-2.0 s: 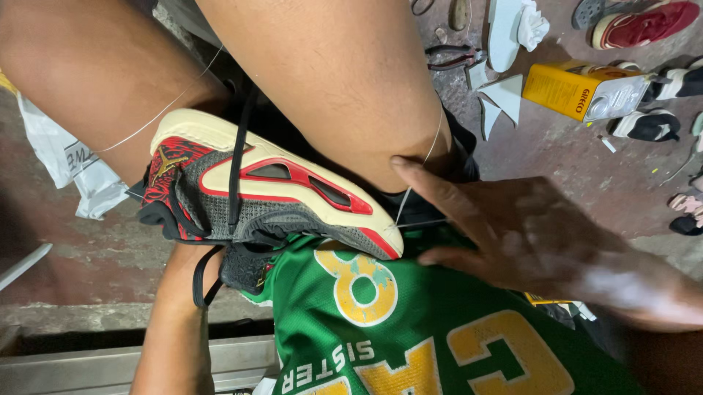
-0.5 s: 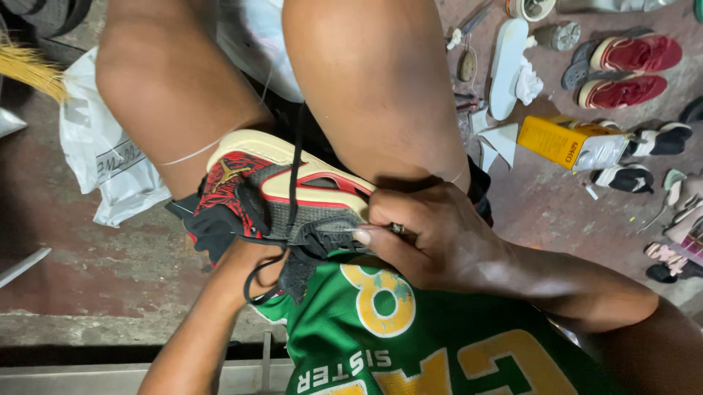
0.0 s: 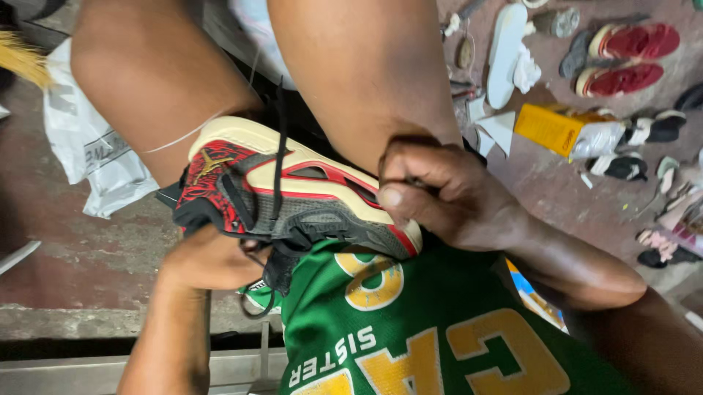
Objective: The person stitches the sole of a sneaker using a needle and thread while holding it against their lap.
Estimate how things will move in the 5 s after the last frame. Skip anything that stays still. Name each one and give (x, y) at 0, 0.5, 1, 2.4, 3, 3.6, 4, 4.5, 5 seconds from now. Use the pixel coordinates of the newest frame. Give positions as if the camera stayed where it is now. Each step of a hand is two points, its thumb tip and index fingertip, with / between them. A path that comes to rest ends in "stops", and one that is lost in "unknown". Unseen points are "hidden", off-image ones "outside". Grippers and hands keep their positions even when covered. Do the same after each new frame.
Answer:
red, grey and cream sneaker: (288, 192) (298, 192) (299, 196) (288, 189) (280, 186) (276, 181) (276, 177) (274, 192) (248, 198)
brass-handled stitching awl: (413, 184) (428, 212) (441, 235) hidden hidden hidden hidden hidden (473, 218)
white thread: (181, 137) (431, 183) (431, 183) (431, 183) (431, 183) (431, 183) (431, 183) (431, 183) (240, 246)
left hand: (269, 263)/(277, 238) (320, 261)/(328, 204) (323, 256)/(327, 203) (337, 246)/(367, 233) (344, 243)/(374, 217) (344, 234)/(372, 210) (341, 228)/(373, 204) (328, 270)/(319, 221) (195, 241)/(209, 245)
right hand: (382, 193)/(402, 204) (469, 215)/(450, 200) (451, 242)/(425, 227) (449, 257)/(402, 221) (418, 249)/(398, 233) (421, 249)/(398, 225) (420, 242)/(403, 222) (409, 233)/(409, 223) (318, 281)/(233, 268)

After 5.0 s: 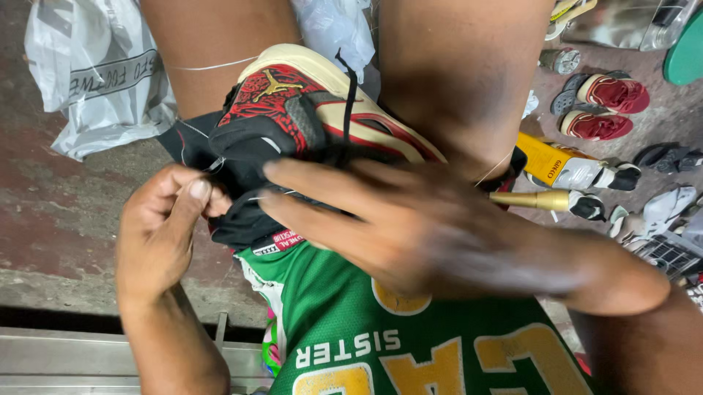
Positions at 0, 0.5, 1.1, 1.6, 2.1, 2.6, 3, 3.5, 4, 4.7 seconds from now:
red, grey and cream sneaker: (313, 123) (313, 125) (327, 125) (342, 129) (339, 154) (309, 158) (312, 160) (307, 160) (310, 166) (300, 154)
brass-handled stitching awl: (527, 200) (527, 200) (527, 200) (527, 200) (527, 200) (485, 202) (459, 203) hidden hidden hidden
white thread: (250, 199) (261, 174) (342, 171) (331, 188) (485, 180) (240, 41) (470, 171) (464, 171) (460, 167) (463, 164)
left hand: (200, 181)/(213, 190) (182, 167)/(195, 176) (325, 185)/(315, 164) (318, 207)/(310, 190) (315, 201)/(320, 183) (293, 197)/(316, 164) (315, 198)/(333, 171) (325, 201)/(344, 160) (323, 211)/(337, 156) (316, 197)/(326, 165)
right hand: (366, 233)/(281, 199) (387, 234)/(352, 215) (369, 254)/(367, 201) (367, 243)/(393, 225) (368, 279)/(360, 259) (465, 217)/(463, 176) (499, 226)/(490, 215) (475, 230)/(460, 210) (467, 215)/(458, 203) (452, 220)/(449, 199)

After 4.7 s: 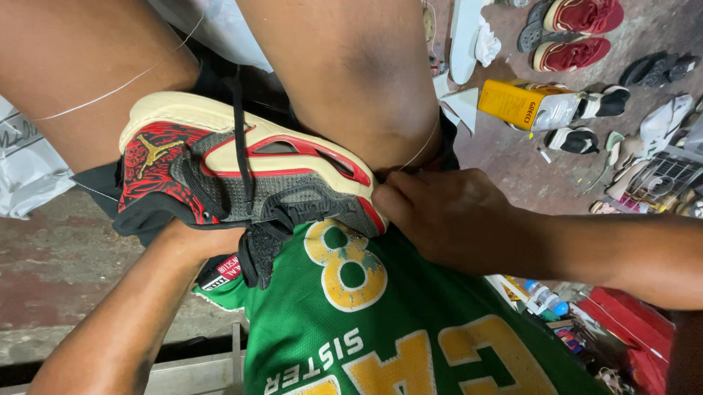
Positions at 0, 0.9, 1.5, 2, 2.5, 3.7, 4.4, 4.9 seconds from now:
red, grey and cream sneaker: (250, 176) (250, 166) (249, 164) (242, 175) (244, 173) (239, 182) (274, 178) (287, 177)
brass-handled stitching awl: hidden hidden (414, 174) (409, 194) (405, 192) (423, 186) (433, 192) (431, 189)
white thread: (422, 149) (122, 88) (395, 175) (391, 187) (392, 187) (406, 189) (425, 182) (416, 193)
left hand: (276, 215)/(281, 179) (263, 218)/(271, 177) (260, 224)/(264, 179) (243, 231)/(244, 171) (244, 227)/(240, 172) (210, 254)/(204, 232) (407, 210)/(418, 179) (412, 218)/(401, 198)
right hand: (407, 222)/(399, 201) (412, 196)/(403, 186) (401, 197)/(437, 154) (451, 194)/(427, 181) (445, 206)/(429, 195) (437, 190)/(463, 165) (430, 205)/(445, 187) (427, 197)/(442, 184)

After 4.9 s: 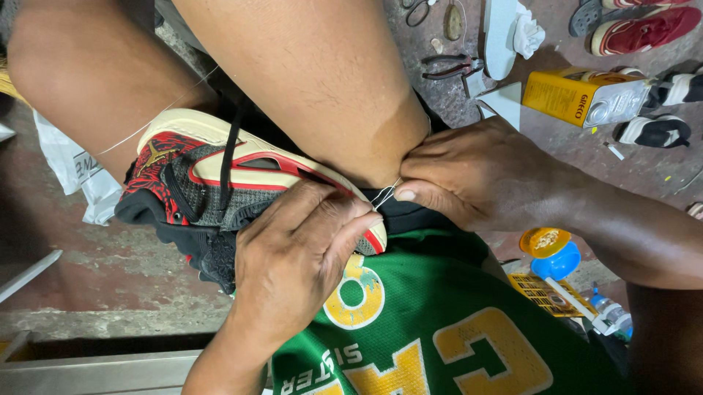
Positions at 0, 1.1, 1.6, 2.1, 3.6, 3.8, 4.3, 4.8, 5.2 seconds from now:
red, grey and cream sneaker: (242, 189) (244, 182) (241, 186) (233, 201) (249, 181) (252, 183) (251, 190) (250, 197) (258, 190)
brass-handled stitching awl: (393, 192) hidden hidden outside (405, 208) (403, 208) (399, 211) (398, 217) (408, 213)
white thread: (383, 196) (363, 202) (393, 226) (370, 178) (219, 213) (179, 215) (171, 207) (235, 234) (224, 216)
left hand: (372, 221)/(356, 203) (389, 243)/(361, 161) (401, 252)/(371, 153) (397, 261)/(348, 147) (183, 220)/(160, 260) (64, 215)/(62, 261) (216, 246)/(219, 230) (205, 249)/(181, 271) (35, 253)/(43, 264)
right hand: (399, 199)/(421, 185) (375, 232)/(381, 219) (378, 232)/(376, 215) outside (358, 237)/(360, 177) (360, 236)/(362, 186) (361, 237)/(359, 187) (360, 245)/(356, 197) (371, 241)/(368, 188)

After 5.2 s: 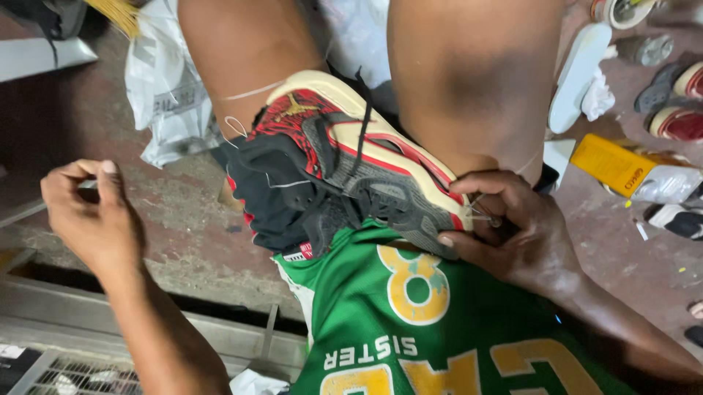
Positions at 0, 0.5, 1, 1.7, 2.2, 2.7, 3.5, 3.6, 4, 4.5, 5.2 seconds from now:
red, grey and cream sneaker: (346, 165) (343, 167) (346, 165) (325, 167) (335, 167) (317, 168) (338, 170) (341, 170) (344, 171) (339, 169) (331, 164)
brass-handled stitching awl: (492, 221) (498, 219) (516, 214) (518, 218) (515, 201) (408, 191) (522, 224) (534, 228) (519, 230) (499, 223) hidden
white thread: (280, 184) (462, 205) (470, 186) (484, 225) (493, 163) (503, 172) (484, 170) stops
left hand: (106, 170)/(110, 183) (325, 212)/(305, 203) (332, 205)/(313, 152) (313, 209)/(297, 184) (320, 217)/(322, 173) (336, 217)/(334, 182) (343, 234)/(351, 185) (343, 232)/(351, 183) (346, 228)/(353, 178) (350, 227)/(357, 182) (378, 206)/(377, 174)
right hand: (443, 240)/(458, 188) (434, 241)/(449, 194) (443, 259)/(450, 176) (484, 241)/(498, 230) (442, 228)/(461, 237) (382, 193)/(403, 202) (514, 223)/(499, 200) (497, 239)/(482, 215) (482, 242)/(465, 218) (489, 241)/(463, 218) (478, 245)/(440, 207)

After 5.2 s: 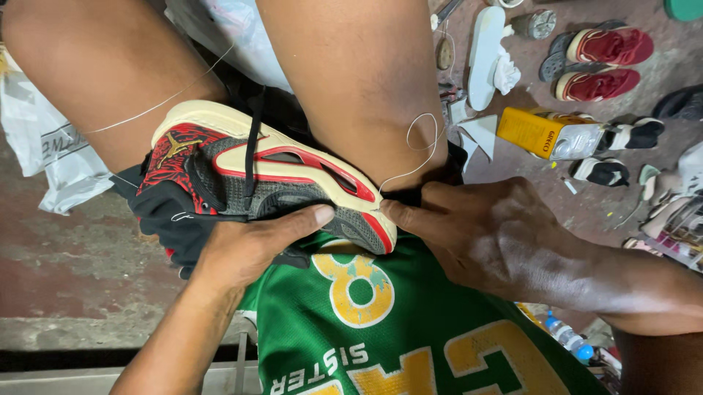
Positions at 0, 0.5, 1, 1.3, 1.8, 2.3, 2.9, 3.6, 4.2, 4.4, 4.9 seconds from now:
red, grey and cream sneaker: (266, 178) (249, 170) (253, 165) (252, 161) (250, 157) (247, 154) (248, 157) (237, 170) (271, 157) (277, 154) (274, 165)
white thread: (423, 162) (423, 162) (423, 162) (423, 162) (423, 162) (423, 162) (423, 162) (204, 215) (265, 209) stops
left hand: (323, 215)/(317, 181) (331, 203)/(329, 195) (343, 205)/(334, 209) (344, 203)/(332, 200) (345, 196)/(327, 186) (345, 195)/(325, 183) (341, 194)/(325, 174) (129, 221)/(158, 234) (230, 228)/(210, 228) (207, 239)/(199, 243) (212, 205)/(228, 198)
right hand: (427, 236)/(384, 205) (424, 238)/(375, 199) (411, 226)/(376, 199) (399, 222)/(382, 204) (405, 224)/(384, 204) (393, 219)/(380, 200) (383, 217)/(370, 201) (335, 270)/(280, 239) (308, 263)/(305, 243) (310, 262)/(299, 239) (301, 281)/(318, 268)

